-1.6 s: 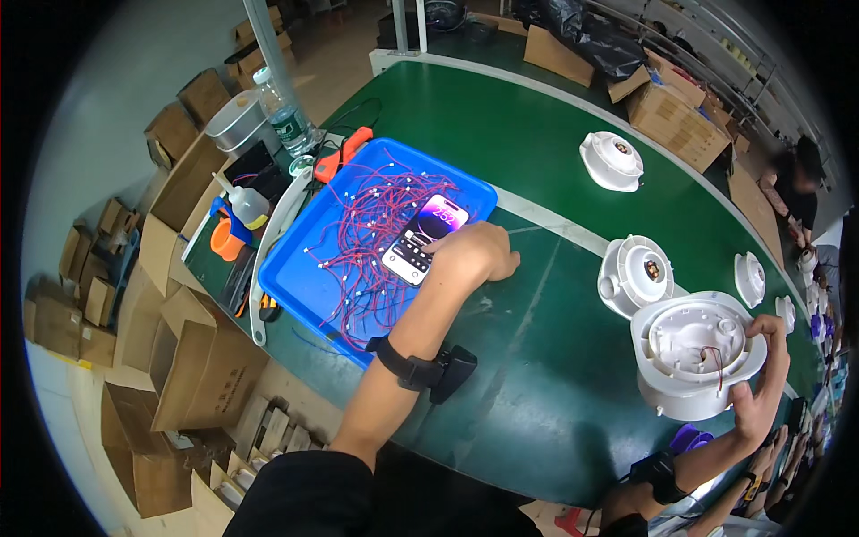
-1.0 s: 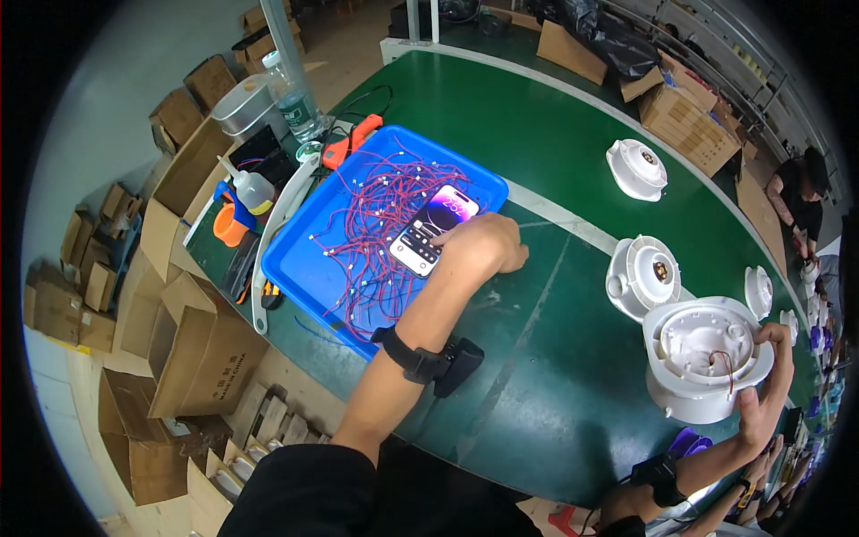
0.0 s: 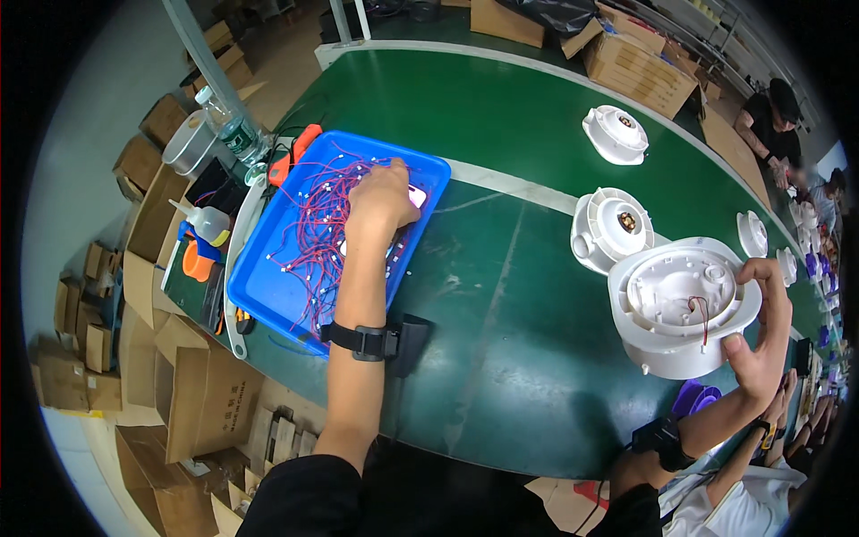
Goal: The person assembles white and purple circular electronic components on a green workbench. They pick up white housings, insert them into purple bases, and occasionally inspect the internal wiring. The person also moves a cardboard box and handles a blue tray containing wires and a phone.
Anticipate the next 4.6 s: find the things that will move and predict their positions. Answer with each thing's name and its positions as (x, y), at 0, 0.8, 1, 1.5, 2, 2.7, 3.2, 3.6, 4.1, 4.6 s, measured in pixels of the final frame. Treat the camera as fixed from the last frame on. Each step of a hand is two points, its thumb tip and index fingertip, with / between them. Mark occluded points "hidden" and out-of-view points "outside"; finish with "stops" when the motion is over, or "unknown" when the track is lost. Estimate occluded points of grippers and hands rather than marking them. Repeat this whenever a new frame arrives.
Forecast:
white round housing: (680, 307) (684, 309) (683, 308) (685, 309) (681, 308) (687, 306) (735, 313) (814, 321) (578, 293) (577, 160)
left hand: (411, 218)/(392, 166) (387, 224)/(375, 186) (391, 225)/(380, 182) (383, 232)/(373, 185) (400, 222)/(386, 170) (403, 220)/(386, 164) (405, 208)/(396, 149) (609, 325)/(614, 286) (512, 244)/(505, 221) (508, 226)/(530, 180)
right hand: (727, 336)/(744, 277) (733, 341)/(747, 278) (732, 339)/(747, 278) (732, 341)/(748, 275) (728, 340)/(745, 277) (716, 345)/(743, 280) (691, 349)/(728, 290) (663, 293)/(671, 272) (678, 298)/(679, 265) (687, 303)/(689, 269)

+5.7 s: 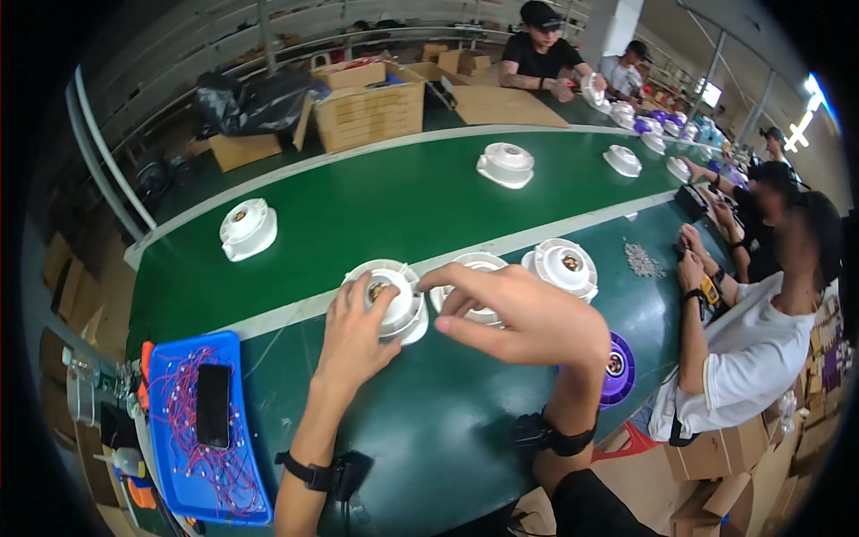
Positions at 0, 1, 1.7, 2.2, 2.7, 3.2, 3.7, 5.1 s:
white round housing: (387, 301) (349, 278) (364, 278) (329, 300) (343, 295) (349, 328) (347, 297) (310, 307)
left hand: (392, 342)/(390, 292) (357, 305)/(310, 236) (412, 387)/(229, 232) (280, 286)/(285, 238) (299, 302)/(290, 235) (253, 295)/(303, 238) (298, 295)/(287, 212) (345, 346)/(303, 230)
right hand: (441, 328)/(423, 290) (423, 288)/(432, 251) (383, 304)/(385, 225) (322, 342)/(332, 276) (337, 343)/(345, 278) (378, 363)/(351, 291) (358, 321)/(367, 284) (347, 284)/(339, 278)

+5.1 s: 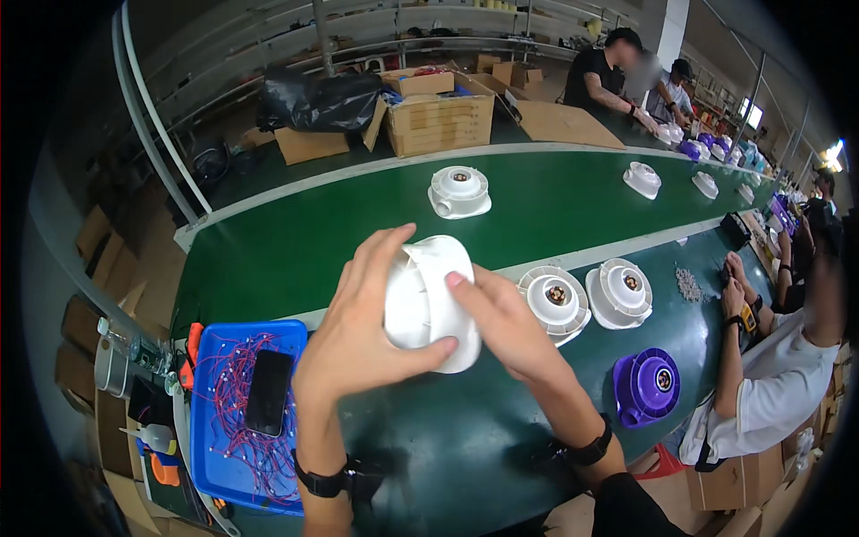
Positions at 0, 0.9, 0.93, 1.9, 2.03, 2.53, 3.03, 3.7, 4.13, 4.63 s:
white round housing: (432, 303) (324, 210) stops
white round housing: (552, 305) (552, 305) (552, 305) (521, 316) (510, 317) (512, 260) (471, 297) (474, 299) (451, 252) (488, 247)
left hand: (438, 345)/(407, 229) (399, 310)/(393, 259) (408, 316)/(404, 265) (437, 366)/(441, 312) (436, 364)/(439, 313) (463, 370)/(428, 231) (450, 363)/(377, 208) (437, 366)/(390, 207) (469, 319)/(393, 236) (447, 320)/(347, 198)
right hand: (451, 285)/(435, 279) (488, 468)/(444, 429) (486, 470)/(443, 431) (495, 335)/(509, 265) (485, 345)/(494, 276) (504, 293)/(514, 189) (462, 376)/(470, 218) (467, 384)/(476, 216) (456, 310)/(473, 222) (451, 331)/(502, 196)

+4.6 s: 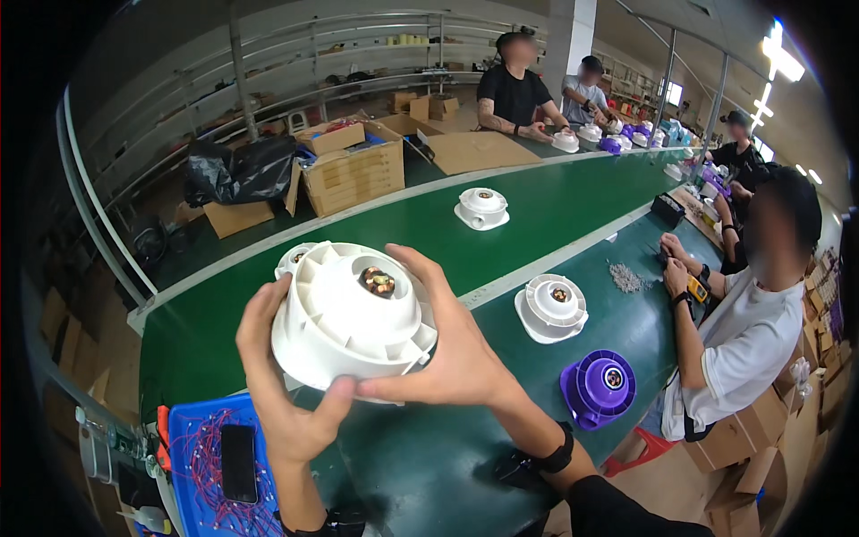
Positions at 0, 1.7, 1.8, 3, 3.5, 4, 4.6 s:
white round housing: (354, 320) (376, 336) (374, 344) (365, 344) (406, 413) (235, 292) (235, 292)
left hand: (355, 379)/(255, 282) (392, 396)/(305, 280) (391, 400)/(311, 279) (382, 383)/(335, 307) (435, 437)/(436, 371) (403, 415)/(405, 365) (385, 412)/(381, 366)
right hand: (365, 387)/(394, 251) (411, 406)/(404, 243) (415, 414)/(395, 256) (416, 307)/(404, 275) (423, 309)/(408, 306) (419, 349)/(402, 348) (415, 358)/(405, 338)

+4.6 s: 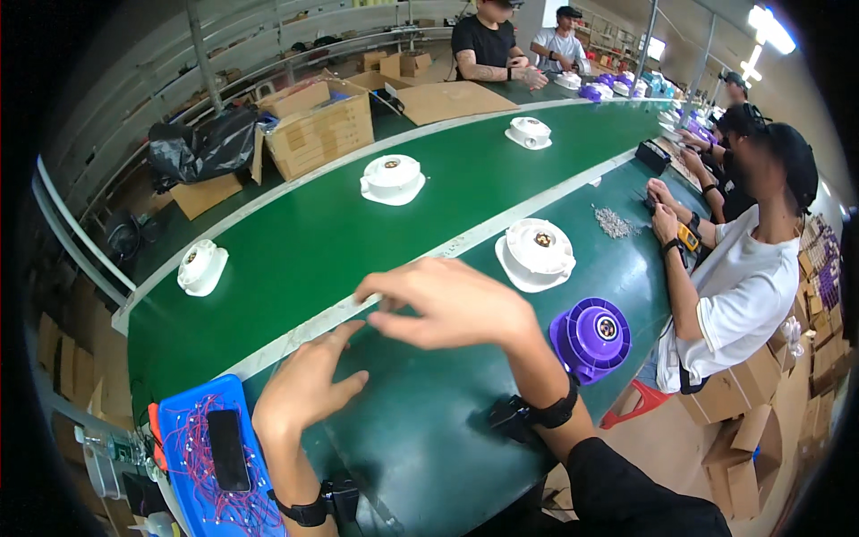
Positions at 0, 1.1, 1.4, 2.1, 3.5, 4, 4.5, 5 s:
white round housing: (536, 254) (410, 347) (402, 353) (416, 321) (262, 279) stops
purple round housing: (591, 338) (591, 338) (581, 353) (496, 367) (497, 366) hidden hidden hidden
left hand: (365, 378)/(356, 329) (364, 377)/(355, 317) (405, 380)/(384, 305) (449, 363)/(440, 304) outside/(274, 536) outside outside outside
right hand: (389, 317)/(377, 296) (401, 342)/(389, 321) (554, 318)/(570, 273) (497, 360)/(479, 297) (506, 371)/(489, 314) outside unknown

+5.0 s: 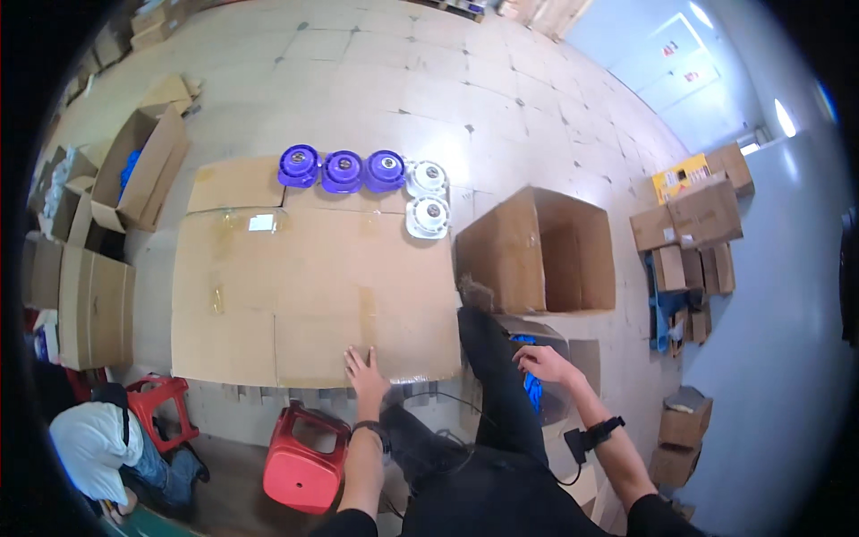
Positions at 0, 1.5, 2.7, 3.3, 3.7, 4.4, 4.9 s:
purple round housing: (384, 170) (384, 170) (369, 327) outside outside outside outside
purple round housing: (342, 170) (341, 176) (316, 322) outside outside outside outside
white round housing: (428, 216) (426, 228) (448, 274) outside outside stops
white round housing: (427, 179) (427, 185) (433, 232) outside outside stops
left hand: (384, 377)/(371, 345) (342, 199)/(340, 187) (341, 340)/(339, 339) outside outside (435, 475)/(435, 472) (456, 467)/(454, 463)
right hand: (522, 356)/(516, 355) (435, 214)/(430, 205) (449, 250)/(444, 246) outside outside (312, 165)/(311, 157) (308, 156)/(310, 151)

